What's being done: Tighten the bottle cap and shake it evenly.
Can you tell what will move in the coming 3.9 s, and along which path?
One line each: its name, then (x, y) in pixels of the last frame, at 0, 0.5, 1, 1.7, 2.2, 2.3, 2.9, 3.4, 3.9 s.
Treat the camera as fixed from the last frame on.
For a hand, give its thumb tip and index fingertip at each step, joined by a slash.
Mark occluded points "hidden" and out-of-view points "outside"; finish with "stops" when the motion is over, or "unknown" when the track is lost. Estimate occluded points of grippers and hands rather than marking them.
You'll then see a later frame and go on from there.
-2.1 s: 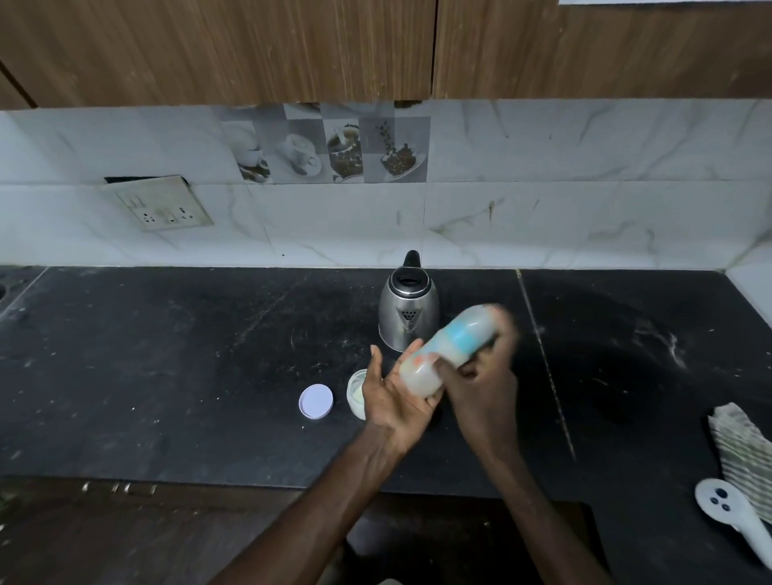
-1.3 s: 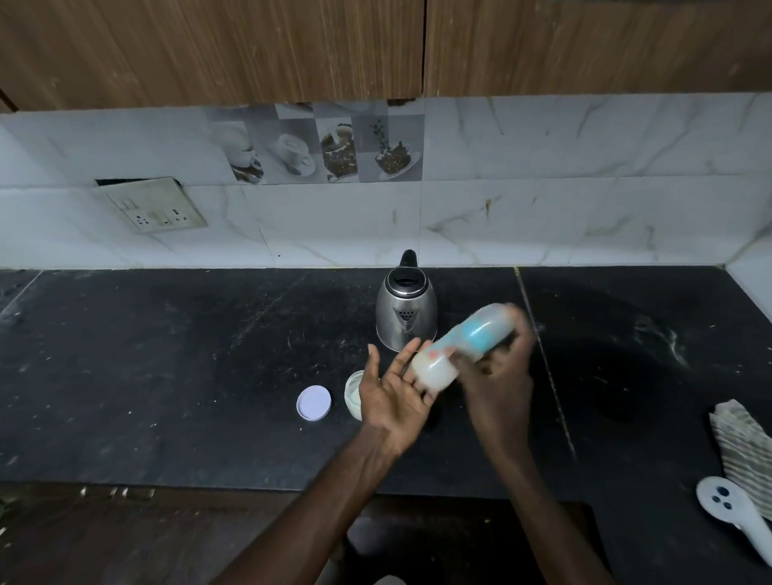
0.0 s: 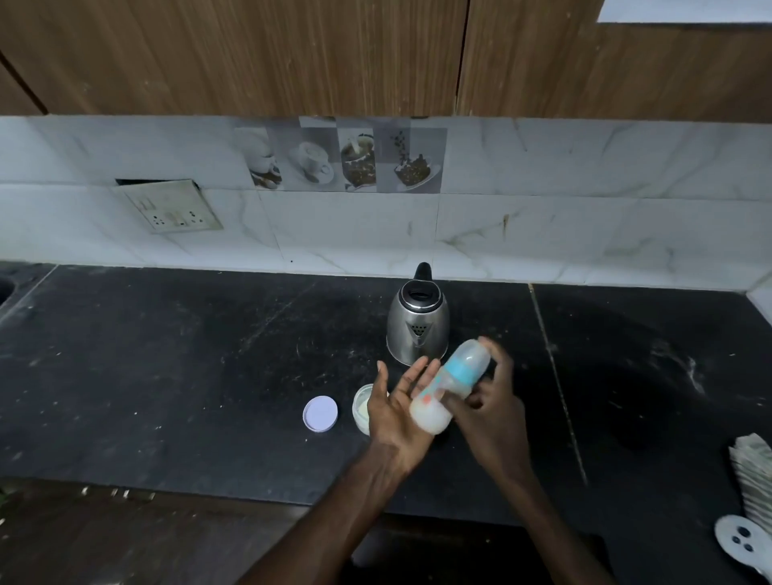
baby bottle with blue collar: (450, 386) (523, 366) (486, 373) (506, 357) (456, 370) (511, 344) (468, 365) (427, 403) (492, 381)
left hand: (394, 362)/(432, 370) (393, 364)/(430, 370) (410, 371)/(447, 379) (391, 369)/(427, 376) (381, 362)/(418, 371) (376, 362)/(412, 369) (377, 367)/(416, 372) (382, 374)/(422, 382) (381, 375)/(422, 379)
right hand: (444, 395)/(485, 339) (503, 368)/(566, 346) (479, 374)/(529, 339) (485, 358)/(553, 330) (446, 376)/(495, 329) (498, 345)/(565, 324) (457, 371)/(516, 337) (420, 411)/(466, 355) (475, 383)/(542, 353)

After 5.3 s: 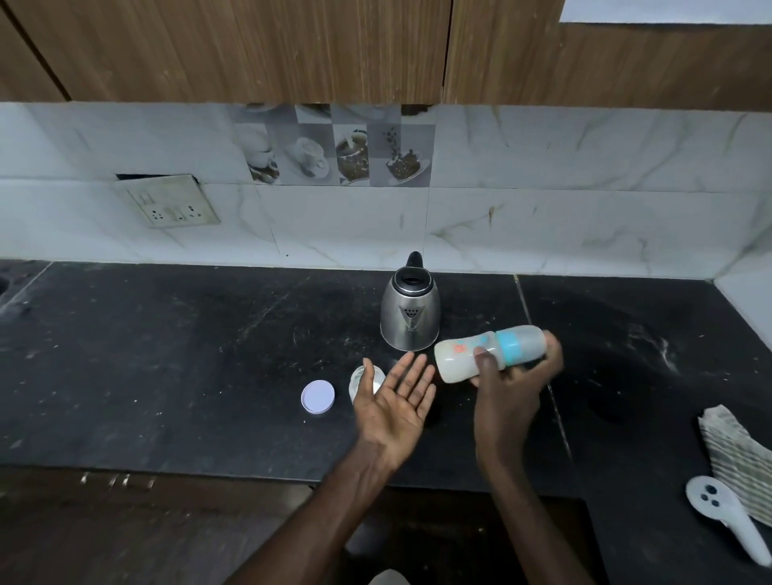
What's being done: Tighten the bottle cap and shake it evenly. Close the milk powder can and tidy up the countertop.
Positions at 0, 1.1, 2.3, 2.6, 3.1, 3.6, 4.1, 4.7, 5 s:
baby bottle with blue collar: (490, 352) (487, 330) (436, 318) (445, 326) (449, 332) (457, 356) (440, 375) (420, 368) (414, 366)
left hand: (379, 359)/(416, 364) (391, 345)/(425, 352) (383, 325)/(419, 332) (394, 323)/(428, 332) (424, 340)/(437, 337) (448, 373)/(442, 348) (435, 390)/(431, 368) (421, 387)/(420, 377) (418, 388)/(419, 383)
right hand: (473, 356)/(529, 330) (481, 339)/(528, 315) (436, 331)/(465, 295) (443, 335)/(471, 295) (442, 354)/(477, 289) (444, 379)/(457, 343) (432, 397)/(441, 368) (429, 403)/(436, 377) (424, 399)/(430, 379)

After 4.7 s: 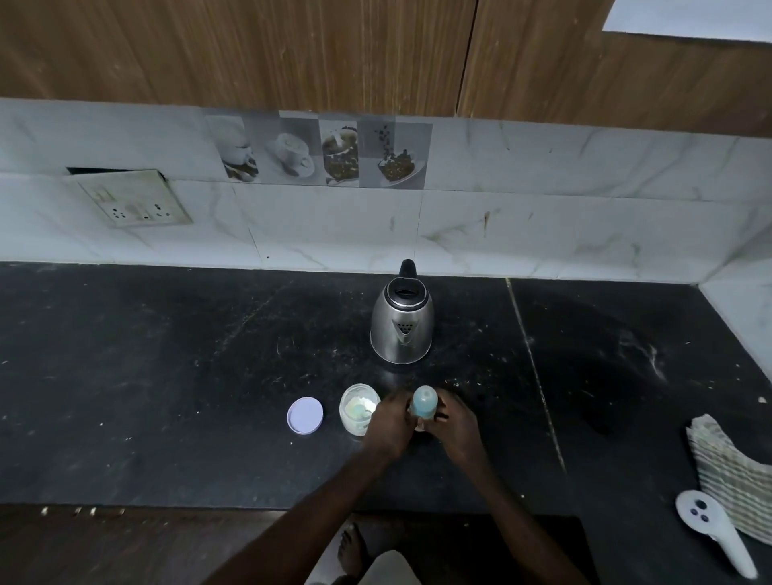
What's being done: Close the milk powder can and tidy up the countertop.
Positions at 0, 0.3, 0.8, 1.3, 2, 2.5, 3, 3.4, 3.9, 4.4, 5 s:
round lavender jar lid: (305, 415) (305, 415) (308, 414) (311, 413) (363, 380) (362, 393) (355, 402) (356, 406) stops
left hand: (418, 411)/(416, 399) (414, 411)/(415, 405) (317, 400)/(318, 366) (321, 429)/(315, 394) (376, 404)/(353, 372) (380, 436)/(347, 374) (370, 432)/(351, 387) (371, 435)/(350, 386) (371, 439)/(355, 396) stops
right hand: (426, 428)/(433, 399) (421, 423)/(426, 401) (440, 428)/(440, 392) (447, 380)/(446, 352) (355, 385)/(362, 356) (366, 412)/(360, 370) (367, 419)/(347, 379) (354, 419)/(352, 384) (368, 420)/(343, 393) (372, 424)/(350, 387) (369, 418)/(351, 389)

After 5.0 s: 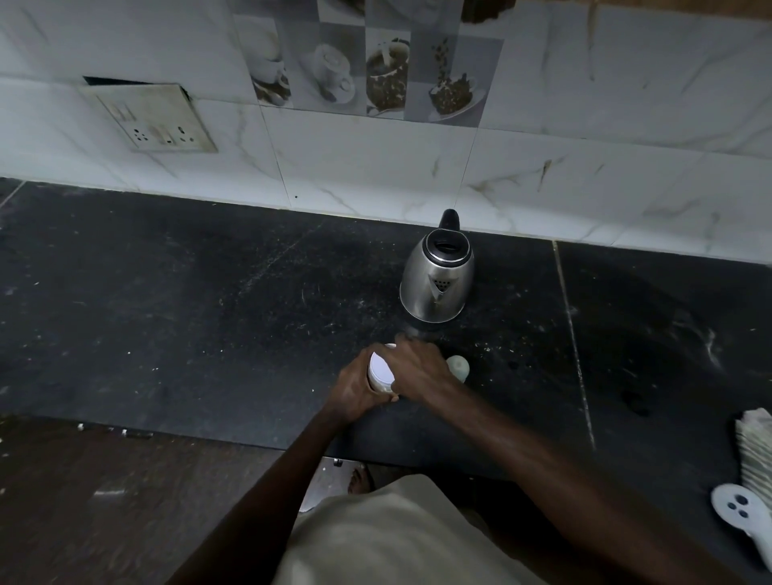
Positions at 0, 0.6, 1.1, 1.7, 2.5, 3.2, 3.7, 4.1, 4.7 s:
baby bottle with blue collar: (456, 369) (456, 369) (456, 369) (456, 369) (456, 369) (462, 376) (464, 347) (462, 330) (460, 323)
small milk powder jar: (384, 376) (385, 379) (385, 378) (382, 377) (395, 374) (397, 372) (405, 351) (410, 337) (410, 328)
round lavender jar lid: (385, 365) (386, 367) (384, 368) (382, 367) (396, 361) (399, 360) (407, 339) (412, 325) (412, 317)
left hand: (398, 400)/(380, 352) (397, 403)/(386, 358) (397, 398)/(386, 360) (391, 399)/(381, 354) (401, 397)/(386, 348) (403, 396)/(387, 347) (414, 374)/(396, 329) (416, 362)/(401, 318) (416, 351)/(399, 308)
right hand: (396, 375)/(379, 344) (388, 384)/(376, 345) (371, 382)/(384, 349) (371, 378)/(387, 348) (481, 394)/(482, 361) (443, 400)/(455, 373) (451, 372)/(463, 343) (448, 357)/(460, 335) (447, 351)/(458, 328)

